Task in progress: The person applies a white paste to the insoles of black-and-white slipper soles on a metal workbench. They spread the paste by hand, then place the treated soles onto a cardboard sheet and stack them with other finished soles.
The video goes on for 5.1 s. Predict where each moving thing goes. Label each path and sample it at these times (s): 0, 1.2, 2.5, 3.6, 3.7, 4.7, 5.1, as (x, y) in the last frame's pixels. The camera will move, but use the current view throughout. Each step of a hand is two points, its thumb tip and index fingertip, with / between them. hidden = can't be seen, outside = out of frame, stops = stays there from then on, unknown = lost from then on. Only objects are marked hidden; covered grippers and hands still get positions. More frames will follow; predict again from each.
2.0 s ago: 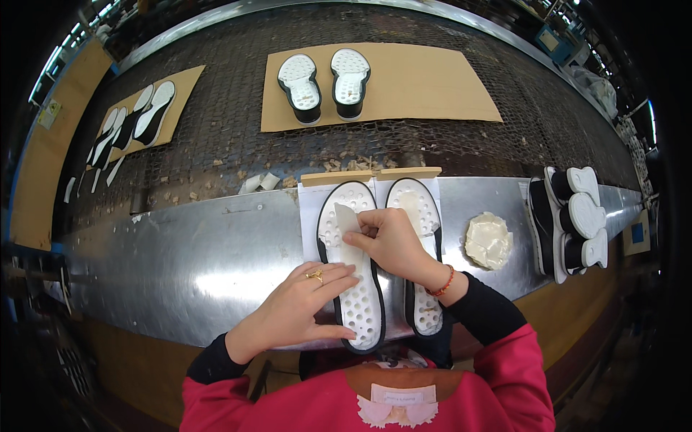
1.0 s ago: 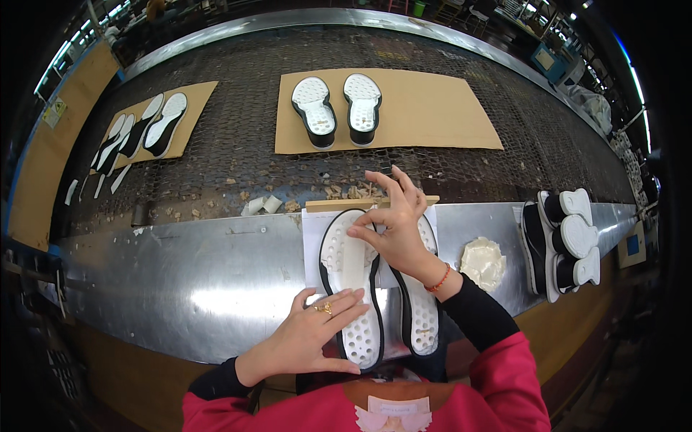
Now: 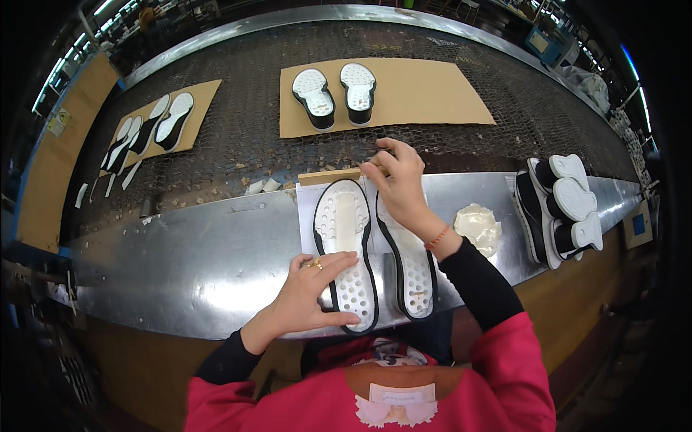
black-and-white slipper sole: (346, 255) (346, 255) (346, 255) (346, 255) (346, 255) (439, 257) (467, 279)
black-and-white slipper sole: (410, 251) (410, 251) (410, 251) (410, 251) (410, 251) (489, 298) (490, 305)
left hand: (356, 321)/(354, 262) (335, 272)/(345, 230) (342, 277)/(342, 227) (325, 259)/(316, 217) (322, 273)/(301, 229) (439, 294)/(432, 257) (453, 355)/(446, 262)

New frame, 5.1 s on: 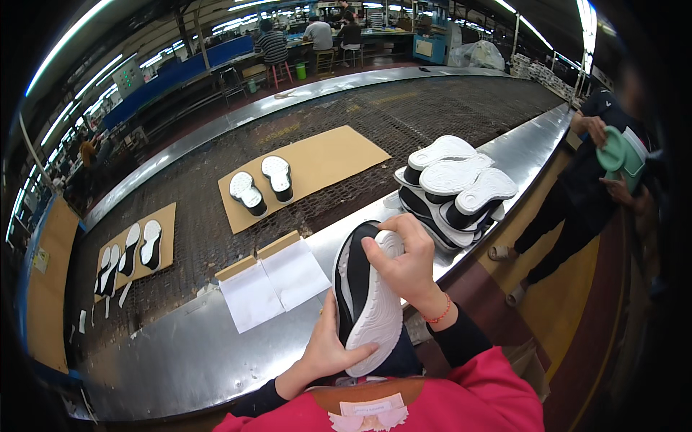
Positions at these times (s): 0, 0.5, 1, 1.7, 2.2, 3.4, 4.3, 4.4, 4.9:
black-and-white slipper sole: (345, 287) (426, 212) (463, 171) stops
black-and-white slipper sole: (374, 297) (424, 196) (469, 154) stops
black-and-white slipper sole: (248, 192) (248, 192) (248, 192) (244, 192) (253, 191) (240, 324) (246, 312) stops
black-and-white slipper sole: (278, 177) (278, 177) (278, 177) (278, 177) (278, 180) (282, 310) (288, 298) stops
brown cardboard sheet: (301, 174) (301, 174) (301, 174) (301, 174) (301, 174) (301, 174) (302, 155) (299, 144) (260, 91)
left hand: (376, 348)/(340, 284) (330, 223)/(320, 182) (272, 254)/(265, 230) (271, 181)/(261, 186) (271, 185)/(261, 190) (292, 383)/(263, 338) (233, 173)/(229, 174) (228, 162)/(229, 164) (206, 242)/(185, 207)
right hand: (365, 244)/(382, 231) (491, 188)/(482, 176) (499, 158)/(502, 176) (418, 219)/(425, 206) (381, 281)/(384, 281) (310, 364)/(291, 333) (329, 306)/(331, 291) (336, 296)/(338, 281) (415, 149)/(492, 106)

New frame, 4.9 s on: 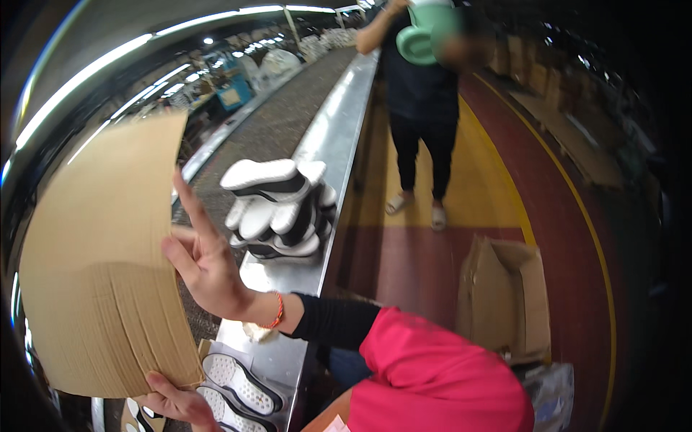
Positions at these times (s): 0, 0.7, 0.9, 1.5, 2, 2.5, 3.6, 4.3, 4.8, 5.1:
black-and-white slipper sole: (242, 384) (242, 384) (242, 384) (242, 384) (244, 370) (243, 377) stops
brown cardboard sheet: (110, 259) (523, 235) (498, 295) hidden hidden hidden hidden hidden hidden hidden
translucent white strip: outside outside outside outside outside outside (221, 362) (224, 370) (219, 374) (214, 372)
left hand: (141, 374)/(121, 363) (206, 353)/(174, 314) (187, 366)/(154, 328) (293, 418)/(251, 415) (245, 425)/(216, 423) (181, 431)/outside (300, 404)/(265, 381) (301, 408)/(269, 382) (302, 400)/(253, 370) (306, 391)/(258, 366)
right hand: (168, 245)/(185, 173) (521, 276)/(525, 272) (489, 323)/(492, 327) (304, 391)/(277, 362) (297, 396)/(266, 360) (288, 374)/(275, 344) (226, 359)/(224, 354) (237, 369)/(237, 361) (234, 370)/(232, 364) (224, 360)/(218, 354)

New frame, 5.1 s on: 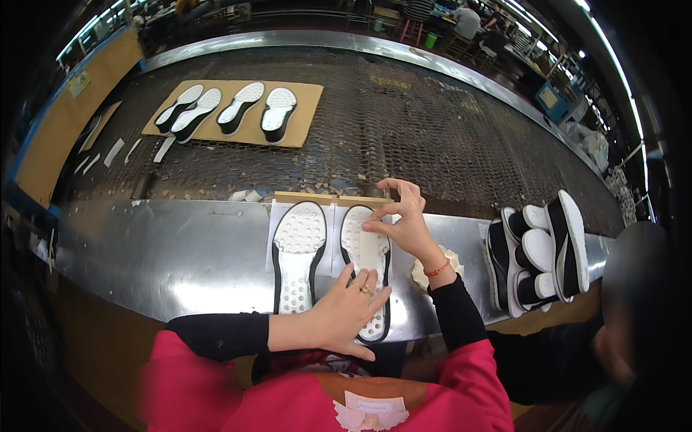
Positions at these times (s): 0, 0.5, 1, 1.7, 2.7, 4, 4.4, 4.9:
translucent white strip: (369, 246) (351, 247) stops
translucent white strip: (163, 149) (163, 149) (163, 149) (163, 149) (163, 149) (179, 153) (255, 205) (271, 239)
left hand: (371, 352)/(382, 287) (372, 348)/(381, 292) (359, 295)/(373, 242) (345, 349)/(369, 291) (339, 349)/(356, 327) (183, 155)/(176, 155) (247, 247)/(251, 224) (265, 347)/(263, 310)
right hand: (366, 231)/(371, 221) (358, 224)/(383, 201) (382, 259)/(393, 232) (379, 309)/(375, 265) (359, 291)/(347, 265) (379, 329)/(393, 307) (299, 248)/(293, 242) (277, 251)/(286, 229)

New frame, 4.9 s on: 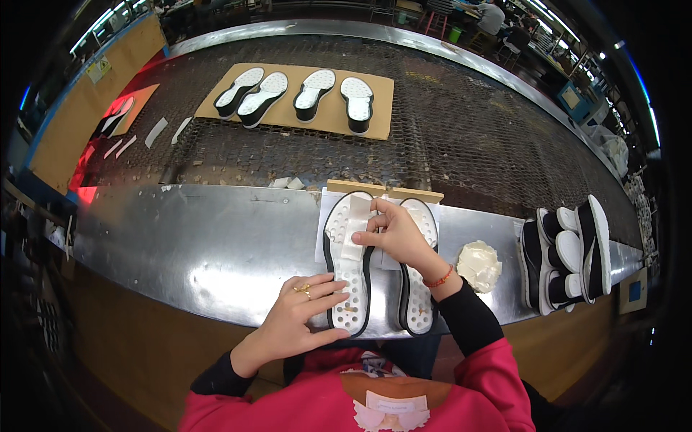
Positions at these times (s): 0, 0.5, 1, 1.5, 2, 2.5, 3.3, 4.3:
black-and-white slipper sole: (348, 264) (348, 264) (348, 264) (348, 264) (348, 264) (348, 264) (348, 264) (372, 261)
black-and-white slipper sole: (417, 268) (417, 268) (417, 268) (417, 268) (417, 268) (417, 268) (417, 268) (473, 301)
translucent white strip: (410, 237) (410, 237) (410, 237) (410, 237) (410, 237) (410, 237) (410, 237) (380, 225)
left hand: (342, 334)/(345, 298) (339, 335)/(342, 297) (348, 324)/(351, 274) (347, 324)/(350, 275) (350, 320)/(346, 275) (337, 240)/(348, 215) (328, 272)/(343, 250) (354, 302)/(338, 255)
right hand: (353, 239)/(360, 219) (351, 246)/(357, 223) (346, 239)/(353, 229) (351, 214)/(361, 212) (349, 207)/(369, 190) (327, 359)/(322, 313) (332, 340)/(316, 314) (485, 320)/(523, 292)

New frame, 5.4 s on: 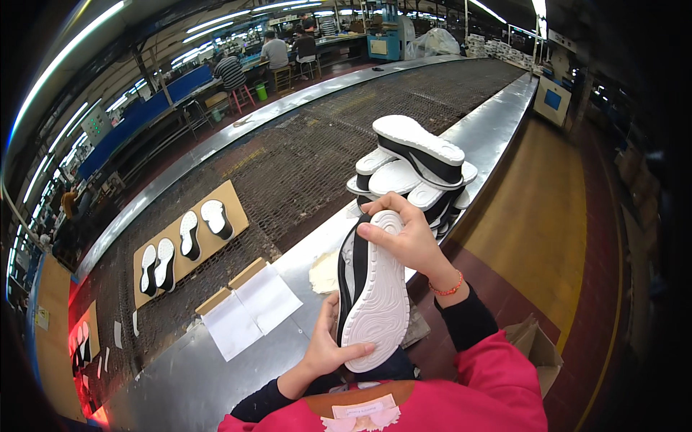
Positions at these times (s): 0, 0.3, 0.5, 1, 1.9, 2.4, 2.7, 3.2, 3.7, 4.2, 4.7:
black-and-white slipper sole: (419, 144) (419, 144) (419, 144) (418, 145) (399, 153) stops
black-and-white slipper sole: (348, 286) (367, 266) (378, 220) (390, 186) (380, 194) stops
black-and-white slipper sole: (376, 294) (394, 279) (404, 233) (397, 165) (388, 174) stops
black-and-white slipper sole: (189, 234) (189, 234) (189, 234) (189, 234) (189, 234) (206, 232) (206, 230) (183, 294) (231, 370) (222, 361) (222, 361)
black-and-white slipper sole: (216, 218) (216, 218) (216, 218) (216, 218) (216, 218) (216, 218) (223, 214) (205, 272) (266, 339) stops
left hand: (374, 348)/(351, 291) (390, 330)/(369, 275) (399, 261)/(363, 225) (405, 167)/(394, 181) (242, 245)/(228, 239) (230, 229)/(222, 236) (219, 217)/(215, 225) (198, 297)/(198, 310) (282, 403)/(247, 369) (253, 383)/(218, 353) (156, 316)/(149, 324)
right hand: (361, 232)/(371, 216) (378, 209)/(385, 206) (385, 149)/(391, 137) (417, 143)/(418, 144) (337, 345)/(334, 338) (321, 341)/(321, 339) (319, 339)/(322, 337) (319, 336)/(320, 333) (296, 391)/(284, 355) (301, 382)/(292, 331) (304, 370)/(305, 329)

